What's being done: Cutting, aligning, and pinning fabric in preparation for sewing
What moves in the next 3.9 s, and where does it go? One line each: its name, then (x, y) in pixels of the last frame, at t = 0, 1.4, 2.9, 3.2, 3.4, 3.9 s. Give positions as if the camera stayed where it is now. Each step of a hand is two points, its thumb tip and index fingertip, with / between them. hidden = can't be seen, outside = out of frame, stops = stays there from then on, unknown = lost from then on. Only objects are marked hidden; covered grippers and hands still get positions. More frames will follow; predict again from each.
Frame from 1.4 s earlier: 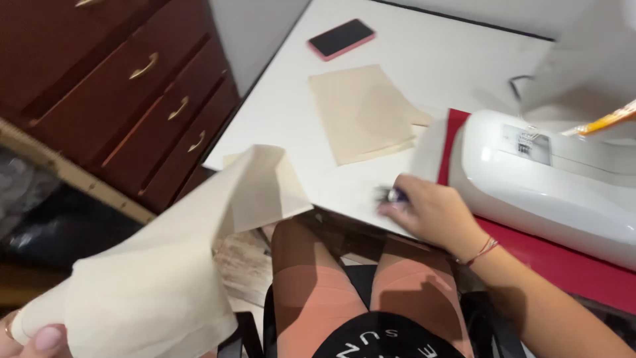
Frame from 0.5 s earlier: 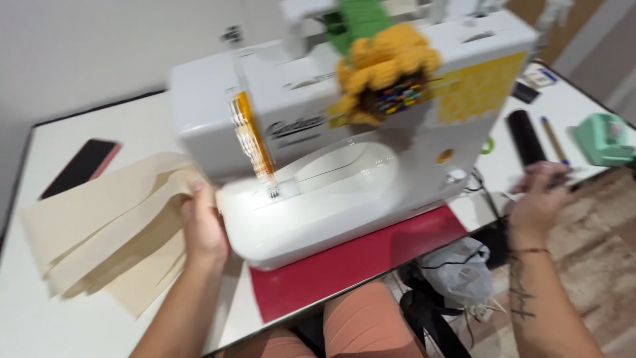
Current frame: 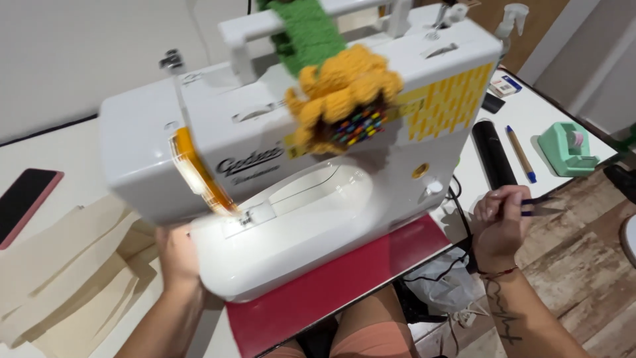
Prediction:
large beige fabric panel: (70, 264) (146, 224) (146, 224) (146, 224) (146, 224) hidden
phone in pink case: (24, 204) outside hidden (272, 321) (452, 298) outside
blue thread snips: (537, 206) (400, 245) (384, 271) (384, 271) hidden hidden
mint green tape dispenser: (567, 149) (567, 149) (567, 149) (567, 149) (567, 149) (535, 168)
left hand: (197, 210)/(201, 203) outside (222, 239)/(230, 217) unknown
right hand: (516, 193)/(498, 200) (407, 235)/(406, 233) (346, 305)/(340, 297) outside/(279, 334) (462, 344)/(463, 308) outside

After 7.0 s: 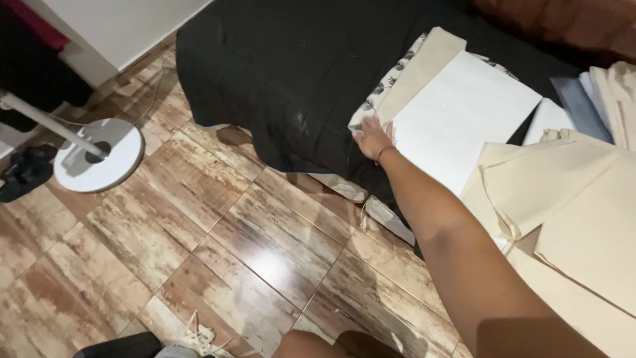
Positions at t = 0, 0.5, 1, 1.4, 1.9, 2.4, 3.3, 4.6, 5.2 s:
leaf-print fabric square: (388, 85) (421, 65) (240, 157) hidden hidden hidden hidden hidden hidden
right hand: (350, 128)/(359, 117) outside (135, 74)/outside unknown

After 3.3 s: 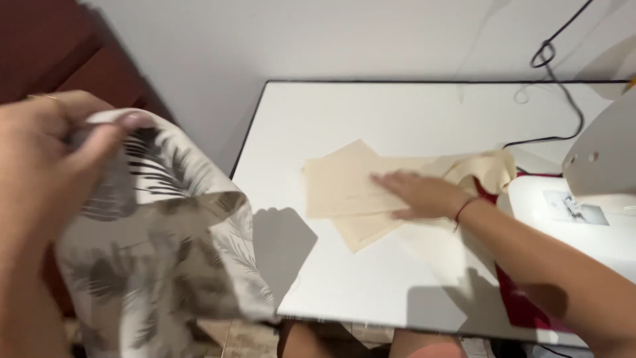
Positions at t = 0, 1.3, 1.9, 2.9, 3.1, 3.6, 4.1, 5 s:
large beige fabric panel: (397, 186) (507, 116) stops
small folded beige fabric: (363, 227) (457, 134) stops
leaf-print fabric square: (164, 239) outside outside (327, 186) (326, 189) (330, 189) (325, 190) (323, 185)
left hand: (140, 115)/(133, 124) outside outside (225, 275)/(234, 254) (229, 257)/(236, 238) (276, 227)/(261, 193) (265, 245)/(255, 208) (265, 227)/(257, 200)
right hand: (393, 215)/(372, 175) outside outside (428, 258)/(414, 255) (417, 258)/(412, 256) (356, 239)/(377, 200) (377, 262)/(405, 229) (386, 256)/(418, 226)

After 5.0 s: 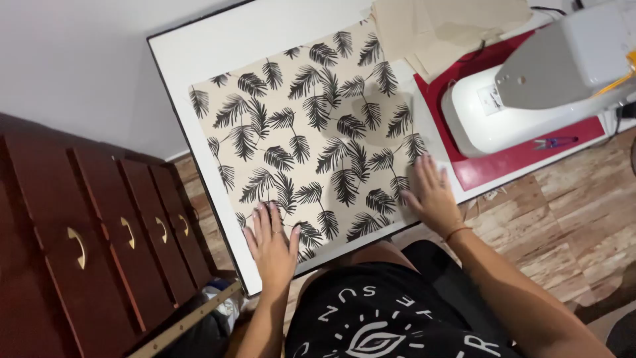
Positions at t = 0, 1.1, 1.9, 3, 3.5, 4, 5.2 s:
large beige fabric panel: (457, 20) (457, 20) (457, 20) (486, 9) outside (549, 26) outside
leaf-print fabric square: (310, 147) (322, 143) (317, 148) (323, 153) stops
left hand: (300, 225)/(273, 202) (292, 197)/(259, 187) (289, 176)/(258, 162) (286, 168)/(259, 155) (313, 117)/(292, 72) outside (414, 75)/(432, 57)
right hand: (397, 194)/(412, 159) (387, 171)/(387, 132) (351, 146)/(345, 114) outside outside outside outside

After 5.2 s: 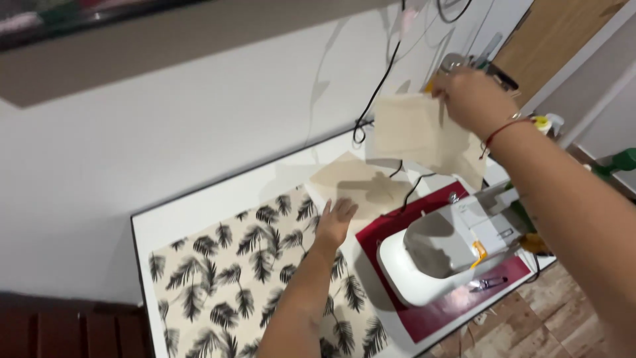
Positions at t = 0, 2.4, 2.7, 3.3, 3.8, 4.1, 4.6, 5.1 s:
large beige fabric panel: (422, 134) (119, 306) (125, 286) (254, 287) (282, 287) (263, 345) (237, 343) (201, 269)
left hand: (345, 222)/(357, 207) (166, 244)/(156, 231) unknown
right hand: (444, 96)/(440, 96) (232, 205)/(244, 208) (237, 211)/(246, 214) (314, 218)/(313, 215) (366, 220)/(379, 205) (375, 230)/(374, 223) (331, 207)/(326, 199) (350, 206)/(346, 198)

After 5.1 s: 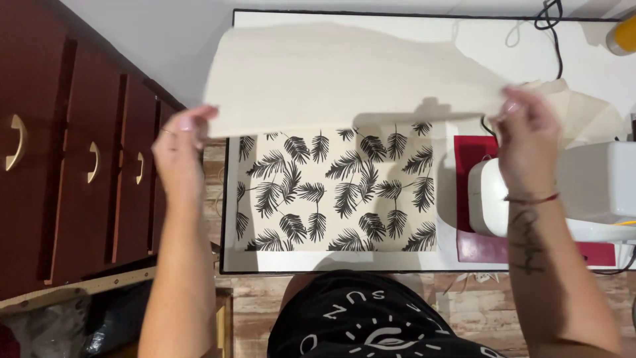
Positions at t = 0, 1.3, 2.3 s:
large beige fabric panel: (348, 80) (336, 120) (332, 127)
left hand: (198, 119)/(212, 111) (248, 176)/(244, 151) (251, 177)/(247, 159)
right hand: (506, 104)/(506, 93) (419, 170)/(425, 153) (424, 172)/(431, 157)

